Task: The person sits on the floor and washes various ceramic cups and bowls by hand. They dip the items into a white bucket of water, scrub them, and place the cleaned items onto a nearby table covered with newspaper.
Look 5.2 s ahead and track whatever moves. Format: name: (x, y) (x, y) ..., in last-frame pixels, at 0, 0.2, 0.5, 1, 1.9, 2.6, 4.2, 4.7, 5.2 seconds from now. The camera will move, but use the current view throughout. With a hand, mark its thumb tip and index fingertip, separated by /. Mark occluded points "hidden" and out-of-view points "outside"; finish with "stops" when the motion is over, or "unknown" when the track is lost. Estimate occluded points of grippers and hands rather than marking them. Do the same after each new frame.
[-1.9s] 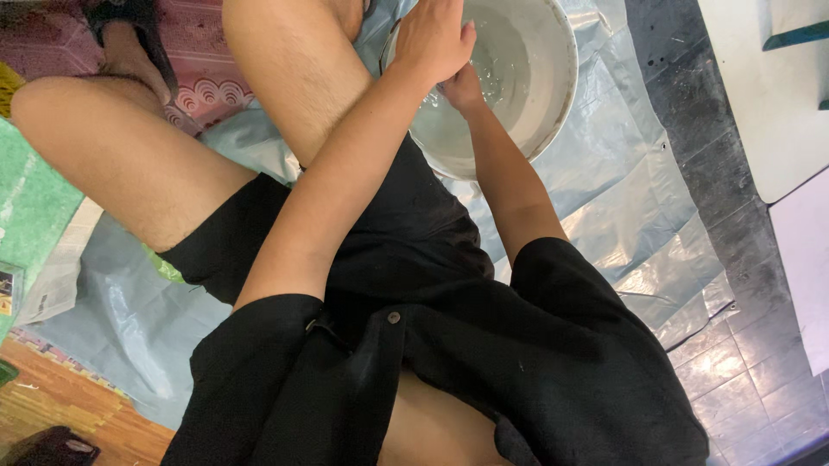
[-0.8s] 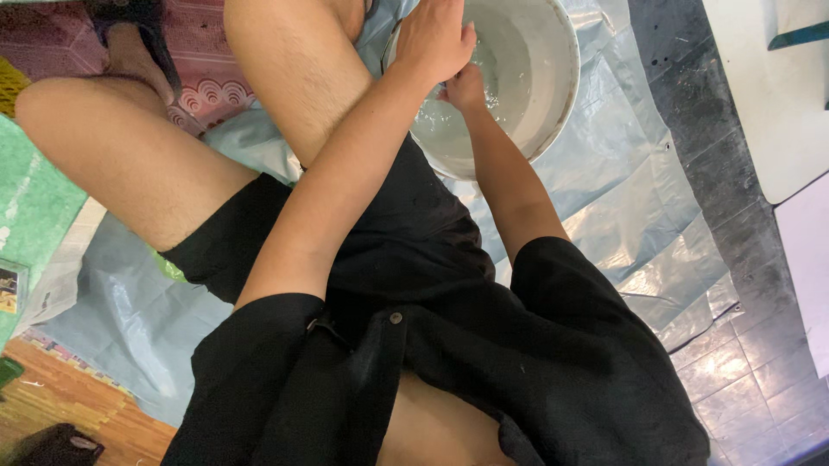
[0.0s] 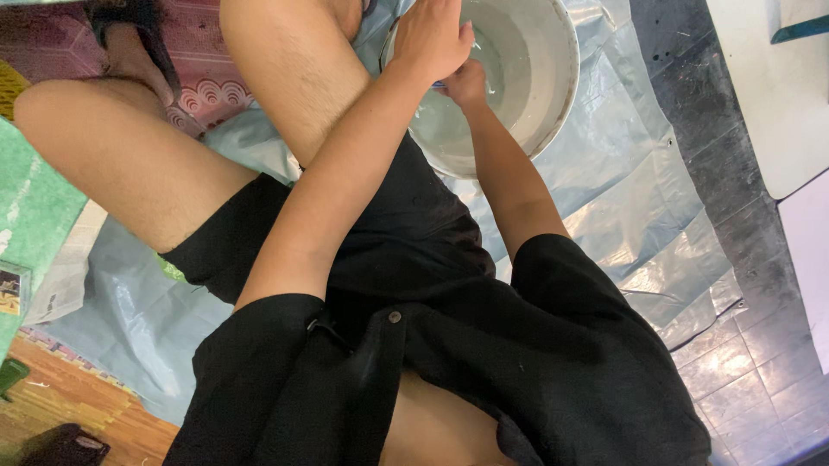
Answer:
small blue-and-white ceramic cup: (439, 85) (440, 87) (437, 86) (440, 88) (474, 56) (474, 52) (454, 78) (525, 41) (497, 72)
left hand: (467, 26)/(456, 3) (467, 27)/(455, 5) (466, 27)/(454, 8) (465, 25)/outside (463, 19)/outside (455, 21)/(452, 4) (469, 26)/(457, 25) (462, 26)/(449, 24) (459, 27)/(445, 20)
right hand: (440, 64)/(441, 66) (447, 62)/(442, 70) (438, 66)/(442, 73) (441, 71)/(443, 74) (471, 58)/(482, 45) (470, 58)/(464, 57) (459, 64)/(459, 65) (519, 48)/(525, 30) (508, 72)/(508, 49)

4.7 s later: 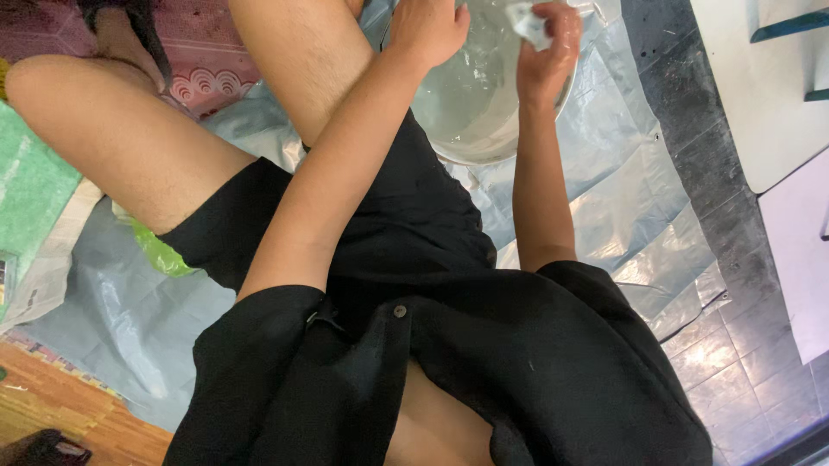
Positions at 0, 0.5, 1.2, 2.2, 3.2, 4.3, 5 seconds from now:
small blue-and-white ceramic cup: (527, 23) (496, 58) (500, 36) hidden outside hidden hidden
small white bowl with turquoise center: hidden hidden hidden outside outside (492, 53) (484, 60)
left hand: (463, 8)/(450, 6) (460, 9)/(446, 2) (469, 27)/outside outside outside (473, 58)/(493, 44) (466, 99)/(501, 18)
right hand: (520, 32)/(527, 13) (507, 59)/(507, 35) (498, 37)/(506, 27) unknown

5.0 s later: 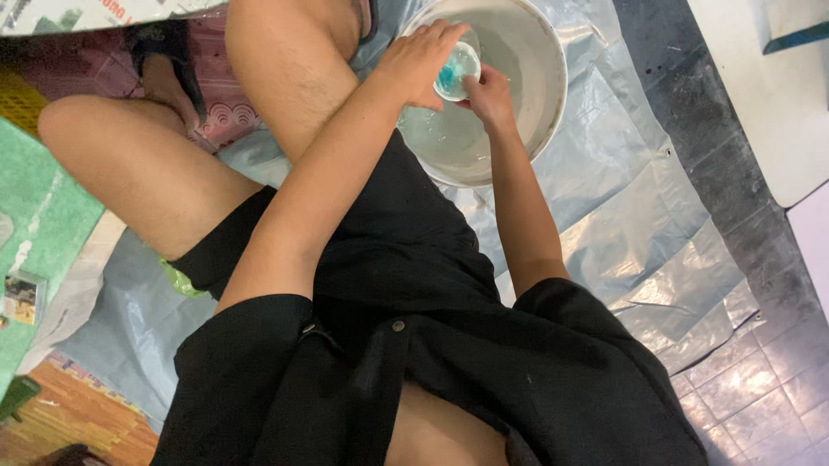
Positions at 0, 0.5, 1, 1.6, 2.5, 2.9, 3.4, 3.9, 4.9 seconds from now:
small white bowl with turquoise center: (455, 71) (463, 73) (459, 67) (456, 62) (469, 73) (463, 71) (459, 87) (468, 59) (454, 88)
left hand: (435, 109)/(461, 28) (447, 106)/(474, 39) (446, 108)/(460, 38) (438, 93)/(468, 23) (448, 70)/(490, 51) (455, 87)/(476, 10) (453, 68)/(476, 6) (444, 53)/(450, 17) (436, 55)/(446, 42)
right hand: (465, 80)/(458, 73) (479, 86)/(482, 67) (446, 101)/(442, 84) (493, 74)/(475, 58) (516, 59)/(469, 35) (467, 53)/(448, 51) (449, 105)/(463, 64) (444, 72)/(489, 31) (431, 108)/(461, 74)

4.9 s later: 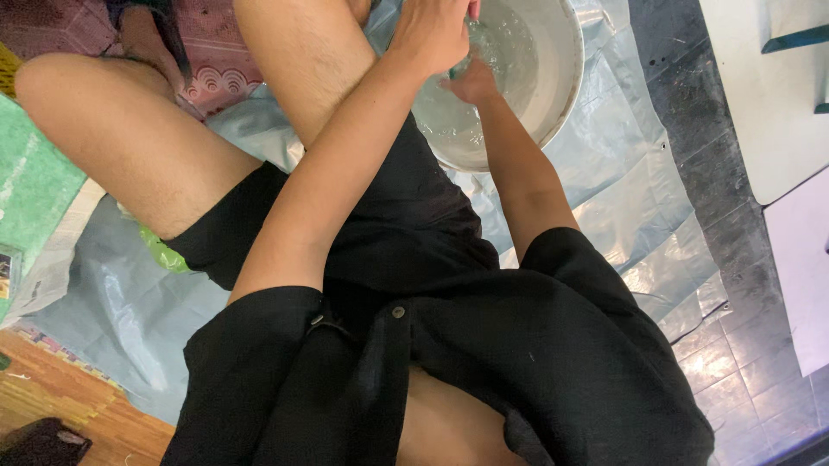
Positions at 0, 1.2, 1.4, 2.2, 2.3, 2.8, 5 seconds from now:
small white bowl with turquoise center: (462, 62) (488, 51) (491, 42) (479, 34) (483, 32) (492, 50) (511, 40)
left hand: (455, 23)/(468, 10) (470, 93)/(493, 14) (477, 81)/(494, 5) (458, 75)/(476, 0) (460, 72)/(477, 0) (474, 49)/(511, 17) (466, 4)/outside
right hand: (438, 82)/(470, 47) (510, 80)/(523, 19) (497, 58)/(491, 30) (480, 63)/(469, 61) (490, 56)/(482, 49) (497, 33)/(477, 21) (552, 28)/(496, 10)

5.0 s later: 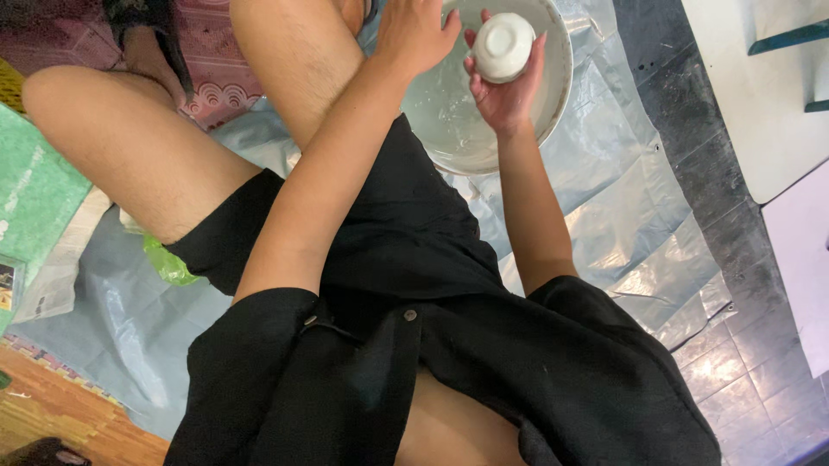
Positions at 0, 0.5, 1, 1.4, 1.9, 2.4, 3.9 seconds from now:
small white bowl with turquoise center: (503, 47) (485, 47) (470, 48) (491, 47) (491, 39) (488, 39) (483, 53)
right hand: (543, 34)/(488, 18) (427, 100)/(452, 86) (451, 74)/(477, 12) (465, 74)/(501, 1) (484, 63)/(487, 25) (487, 68)/(474, 48) (502, 68)/(496, 66)

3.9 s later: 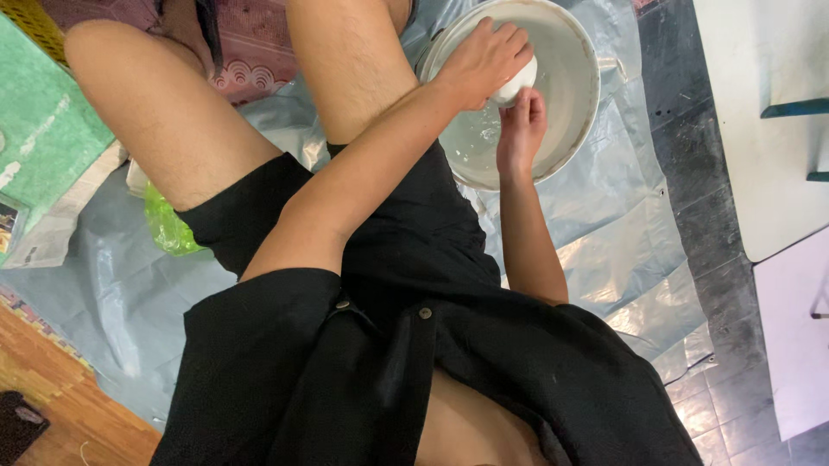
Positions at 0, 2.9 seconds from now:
small white bowl with turquoise center: (514, 75) outside
left hand: (476, 83)/(517, 44) (315, 59)/(301, 22)
right hand: (525, 93)/(519, 90) outside

